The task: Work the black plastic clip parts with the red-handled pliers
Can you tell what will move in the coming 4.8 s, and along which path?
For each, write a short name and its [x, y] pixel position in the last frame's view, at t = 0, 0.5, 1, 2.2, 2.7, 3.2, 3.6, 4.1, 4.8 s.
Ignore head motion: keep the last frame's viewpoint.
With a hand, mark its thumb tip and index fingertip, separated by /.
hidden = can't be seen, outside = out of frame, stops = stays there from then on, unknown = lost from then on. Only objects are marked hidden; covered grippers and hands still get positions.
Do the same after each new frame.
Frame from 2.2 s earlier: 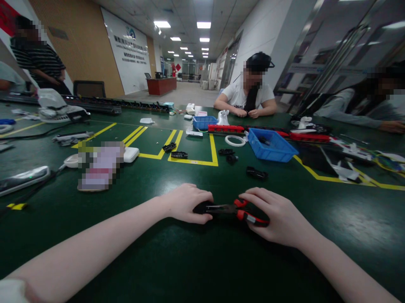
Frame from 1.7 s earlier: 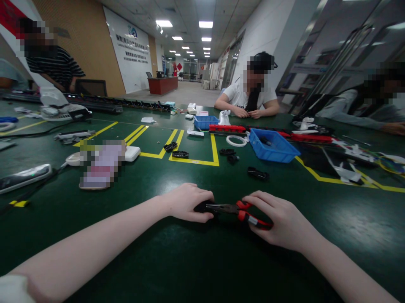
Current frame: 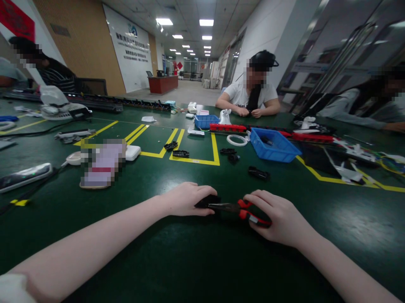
black plastic clip part: [208, 203] [207, 204] [207, 204] [207, 205] [210, 207] stops
left hand: [211, 213]/[215, 197] [212, 216]/[214, 200] [214, 217]/[211, 203] [213, 221]/[214, 202] [217, 218]/[215, 203] [217, 221]/[218, 206] [220, 221]/[217, 206] [221, 220]/[217, 207] [217, 218]/[218, 204]
right hand: [252, 215]/[243, 200] [250, 218]/[240, 202] [250, 207]/[239, 192] [229, 217]/[233, 201] [239, 208]/[242, 204] [241, 203]/[241, 204] [242, 204]/[241, 206] [229, 217]/[241, 207] [234, 217]/[243, 216]

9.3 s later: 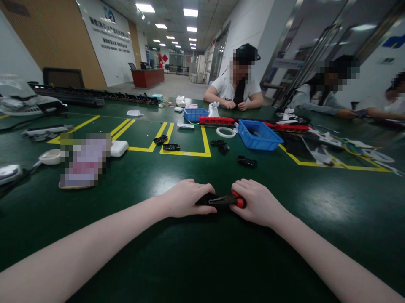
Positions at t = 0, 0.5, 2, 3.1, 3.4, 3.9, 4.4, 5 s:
red-handled needle-nose pliers: [234, 199] [233, 200] [232, 198] [235, 181] [234, 180] [233, 181] [229, 179] [229, 180]
black plastic clip part: [206, 199] [206, 200] [206, 200] [204, 191] [204, 192] [204, 195] stops
left hand: [215, 212]/[213, 197] [214, 211]/[213, 197] [215, 210]/[213, 196] [212, 202]/[211, 188] [212, 203]/[212, 188] [145, 185]/[130, 138] outside [151, 138]/[152, 132]
right hand: [231, 202]/[237, 200] [230, 204]/[236, 202] [228, 201]/[233, 197] [236, 187]/[234, 164] [239, 188]/[243, 164] [237, 189]/[242, 165] [233, 187]/[234, 165] [240, 195]/[238, 169]

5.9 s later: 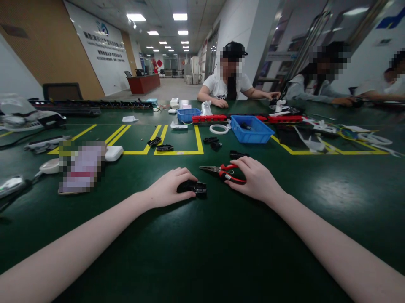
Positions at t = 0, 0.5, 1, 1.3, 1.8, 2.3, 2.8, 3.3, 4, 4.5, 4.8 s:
red-handled needle-nose pliers: [222, 171] [214, 179] [215, 183] [216, 185] [215, 184] [217, 180] [217, 176] [216, 175] stops
black plastic clip part: [193, 189] [182, 186] [185, 183] [186, 183] [187, 186] [187, 187] [189, 187] [186, 189] [182, 182] [177, 175] [179, 185]
left hand: [195, 196]/[200, 182] [185, 190]/[188, 182] [188, 188]/[191, 179] [188, 189]/[193, 179] [188, 192]/[194, 181] [188, 191]/[188, 182] [185, 191]/[190, 188] [183, 192]/[188, 186] [182, 174]/[186, 183] [177, 177]/[180, 175] [179, 189]/[183, 181]
right hand: [228, 181]/[229, 165] [221, 188]/[222, 170] [223, 191]/[219, 172] [222, 194]/[219, 174] [222, 193]/[219, 174] [224, 188]/[222, 168] [223, 186]/[222, 168] [224, 186]/[220, 169] [213, 189]/[205, 178] [176, 214]/[177, 209] [178, 208]/[179, 211]

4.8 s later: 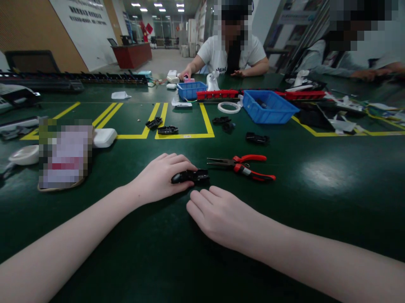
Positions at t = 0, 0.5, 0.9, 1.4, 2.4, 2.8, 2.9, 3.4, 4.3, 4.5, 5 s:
black plastic clip part: [192, 177] [194, 184] stops
left hand: [191, 182]/[196, 172] [199, 194]/[206, 174] [200, 196]/[202, 183] [200, 195]/[201, 190] [199, 194]/[204, 188] [201, 195]/[204, 188] stops
right hand: [195, 208]/[195, 209] [218, 183]/[207, 189] [214, 185]/[200, 185] [210, 187]/[197, 187] [208, 187]/[195, 183] [207, 185]/[196, 183] [209, 183]/[197, 181] [208, 188]/[197, 186] [208, 188]/[199, 189] [207, 187]/[204, 191] [215, 185]/[202, 193]

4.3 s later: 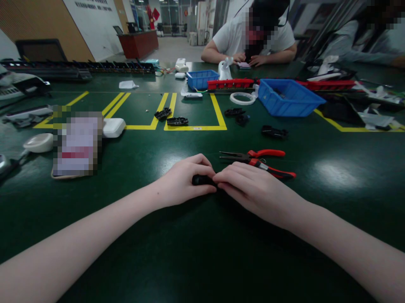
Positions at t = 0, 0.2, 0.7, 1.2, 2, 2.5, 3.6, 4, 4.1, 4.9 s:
left hand: [216, 188]/[218, 184] [216, 188]/[219, 184] [216, 188]/[220, 184] [216, 190]/[221, 185] [215, 188]/[221, 185] [211, 189]/[221, 188] [212, 190]/[219, 177] [211, 188]/[223, 170] stops
right hand: [223, 184]/[214, 184] [222, 183]/[219, 187] [231, 181]/[217, 189] [235, 179]/[225, 182] [222, 184]/[225, 185] [219, 184]/[224, 183] [230, 177]/[225, 183] stops

